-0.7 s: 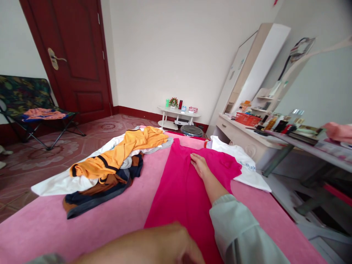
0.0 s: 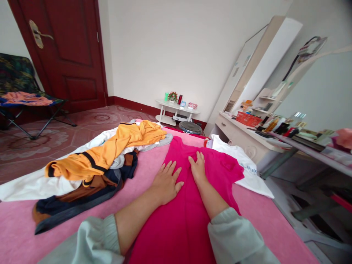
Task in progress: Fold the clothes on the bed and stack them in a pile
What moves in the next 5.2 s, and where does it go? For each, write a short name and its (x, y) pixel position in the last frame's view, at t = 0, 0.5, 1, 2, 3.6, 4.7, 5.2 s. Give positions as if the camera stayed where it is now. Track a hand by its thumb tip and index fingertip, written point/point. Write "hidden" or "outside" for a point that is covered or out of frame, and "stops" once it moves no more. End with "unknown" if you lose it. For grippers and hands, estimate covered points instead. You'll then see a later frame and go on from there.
magenta shirt: (186, 198) (192, 190) (187, 189) (191, 191) (202, 208) (191, 236) (188, 237)
left hand: (184, 182)/(181, 169) (184, 182)/(182, 169) (184, 182)/(182, 168) (183, 181)/(181, 169) (184, 183)/(188, 171) (196, 176)/(195, 165) (191, 152)/(192, 151)
right hand: (191, 156)/(195, 152) (191, 152)/(189, 149) (174, 143)/(177, 133) (179, 157)/(181, 150) unknown

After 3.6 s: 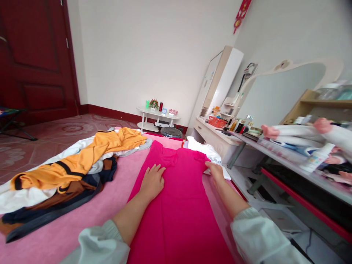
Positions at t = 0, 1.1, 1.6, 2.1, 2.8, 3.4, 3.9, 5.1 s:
magenta shirt: (177, 197) (166, 217) (162, 215) (162, 196) (164, 187) (164, 187) (165, 189) (163, 186)
left hand: (161, 178)/(165, 168) (171, 170)/(171, 162) (167, 152)/(168, 151) (156, 159)/(158, 157) (159, 164)/(161, 163) (164, 160)/(165, 156) (170, 173)/(173, 171) (165, 161)/(167, 158)

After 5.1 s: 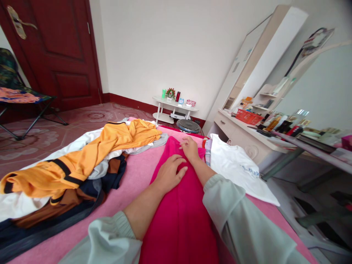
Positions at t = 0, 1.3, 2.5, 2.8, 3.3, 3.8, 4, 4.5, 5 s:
magenta shirt: (180, 199) outside (180, 205) (180, 205) (190, 208) outside (184, 242) (186, 224) (185, 223)
left hand: (186, 168)/(188, 164) (144, 212)/(156, 201) (171, 170)/(163, 160) (163, 204)/(164, 189) (161, 220)/(163, 191) (144, 261)/(144, 251) (203, 203)/(208, 192) (208, 178)/(207, 180) (199, 168)/(195, 172)
right hand: (183, 144)/(181, 140) outside (207, 182)/(205, 173) (204, 216)/(200, 195) (223, 256)/(210, 219) (235, 247)/(226, 236) (229, 167)/(226, 161) (219, 176)/(218, 173) (204, 180)/(205, 178)

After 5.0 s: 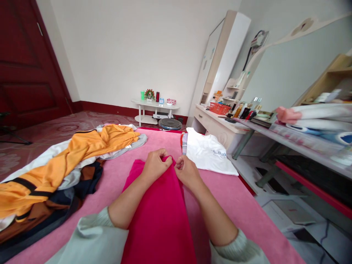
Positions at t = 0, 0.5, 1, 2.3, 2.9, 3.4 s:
magenta shirt: (159, 205) (158, 206) (158, 206) (156, 212) stops
left hand: (169, 158)/(165, 162) (170, 150)/(166, 155) (170, 150)/(168, 149) (141, 168)/(133, 169) (141, 159)/(142, 158) (160, 190)/(162, 175)
right hand: (175, 167)/(177, 166) (175, 167)/(171, 161) (184, 155)/(184, 156) (180, 166)/(181, 160) (175, 168)/(170, 159) (162, 177)/(161, 165)

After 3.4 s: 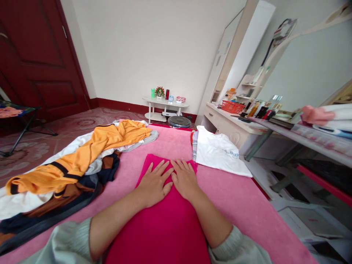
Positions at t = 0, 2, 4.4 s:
magenta shirt: (166, 205) (168, 221) (114, 168)
left hand: (171, 184)/(173, 170) (157, 239)/(166, 224) (85, 197)/(59, 207)
right hand: (174, 172)/(172, 161) (183, 224)/(173, 209) (148, 124)/(145, 124)

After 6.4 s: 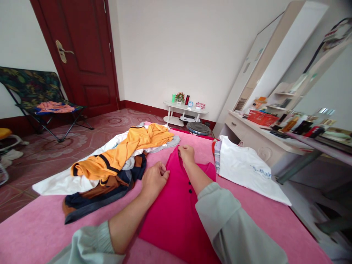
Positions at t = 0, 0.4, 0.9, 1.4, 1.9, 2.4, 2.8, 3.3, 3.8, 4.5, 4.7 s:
magenta shirt: (177, 205) (177, 205) (177, 203) (184, 201) (186, 203) (186, 205) (186, 206) (186, 203) (187, 207) (210, 223) (228, 213)
left hand: (168, 171)/(165, 172) (167, 173)/(168, 169) (167, 174)/(170, 170) (176, 181)/(175, 166) (183, 198)/(187, 177) (178, 197)/(176, 176) (172, 191)/(173, 174) (165, 183)/(154, 190) (165, 199)/(161, 197) (201, 210)/(204, 209) (179, 187)/(181, 186)

